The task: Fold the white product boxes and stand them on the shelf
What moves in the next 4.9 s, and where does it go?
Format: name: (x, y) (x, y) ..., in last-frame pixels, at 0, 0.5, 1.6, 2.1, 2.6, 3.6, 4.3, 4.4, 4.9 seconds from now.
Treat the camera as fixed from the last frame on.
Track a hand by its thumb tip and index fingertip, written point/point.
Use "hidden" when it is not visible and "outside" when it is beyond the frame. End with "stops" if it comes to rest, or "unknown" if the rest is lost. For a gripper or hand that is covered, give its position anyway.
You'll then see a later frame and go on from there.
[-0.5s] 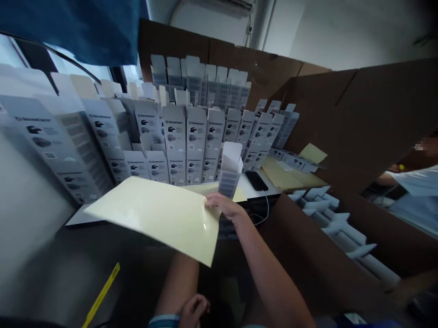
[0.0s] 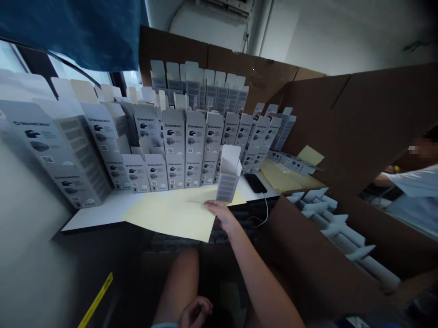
white product box: (229, 179) (229, 179) (229, 179) (229, 179) (229, 177) (260, 239) (248, 245) (247, 244) (242, 241)
left hand: (207, 302)/(208, 314) (191, 234)/(191, 237) (210, 246)/(209, 252) (243, 261)/(240, 267) (233, 193)/(220, 172) (267, 286)/(258, 231) (260, 292)/(253, 257) (259, 291)/(253, 257) (253, 287)/(248, 252)
right hand: (204, 204)/(205, 203) (218, 209)/(222, 198) (217, 254)/(213, 247) (246, 268)/(247, 275) (266, 285)/(269, 293) (289, 287)/(285, 293) (277, 294)/(275, 300) (274, 293)/(274, 301) (263, 289)/(262, 299)

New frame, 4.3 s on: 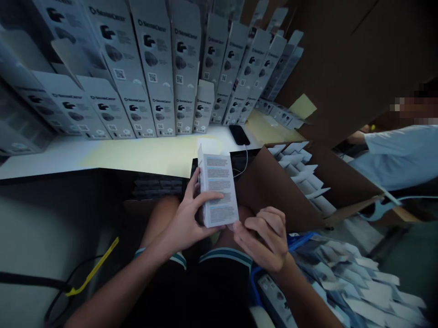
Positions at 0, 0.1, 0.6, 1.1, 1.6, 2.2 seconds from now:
white product box: (218, 189) (216, 188) (213, 186) (212, 189) (213, 196) (215, 204)
left hand: (223, 225)/(221, 199) (222, 225)/(220, 199) (218, 222)/(217, 195) (216, 226)/(214, 200) (220, 249)/(214, 207) (214, 235)/(215, 213)
right hand: (238, 226)/(234, 230) (235, 226)/(233, 232) (226, 223)/(224, 230) (222, 238)/(222, 227) (222, 232)/(219, 233) (225, 242)/(230, 211)

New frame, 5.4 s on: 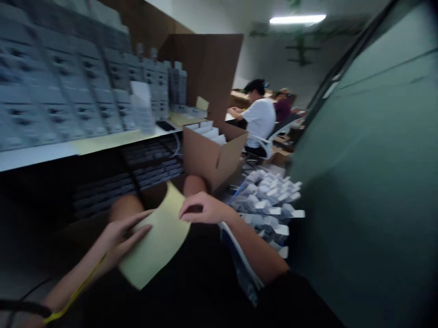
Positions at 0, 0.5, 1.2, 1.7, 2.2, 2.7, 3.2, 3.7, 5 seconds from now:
yellow sticker sheet: (156, 237) hidden hidden hidden hidden hidden hidden hidden outside
left hand: (139, 233)/(142, 222) (122, 285)/(120, 275) (118, 276)/(116, 268) (127, 288)/(130, 266) (119, 288)/(128, 277) (120, 284)/(128, 270) (131, 284)/(131, 265) (130, 285)/(135, 269) (129, 285)/(139, 272)
right hand: (172, 234)/(173, 233) (141, 271)/(140, 275) (131, 278)/(158, 273) (119, 294)/(157, 276) (117, 297)/(150, 288) (139, 281)/(157, 278) (127, 290)/(159, 274) (131, 281)/(149, 284) (132, 280)/(149, 285)

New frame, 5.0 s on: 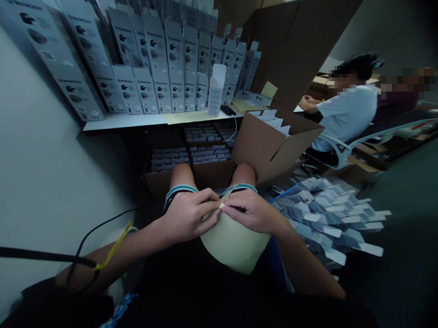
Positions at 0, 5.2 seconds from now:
yellow sticker sheet: (233, 239) (165, 120)
white product box: (156, 48) (143, 55)
left hand: (219, 211)/(222, 208) (162, 40)/(140, 7)

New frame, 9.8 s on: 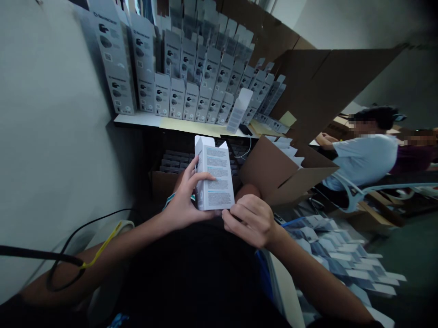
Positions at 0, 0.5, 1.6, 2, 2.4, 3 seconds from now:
white product box: (215, 177) (215, 177) (225, 189) stops
left hand: (219, 214)/(214, 181) (220, 215)/(215, 183) (223, 234)/(221, 191) (224, 237)/(223, 195) (223, 244)/(223, 199) (222, 239)/(222, 197)
right hand: (224, 216)/(223, 216) (223, 225)/(223, 216) (227, 225)/(224, 221) (222, 232)/(230, 210) (222, 236)/(236, 197) (219, 238)/(231, 197)

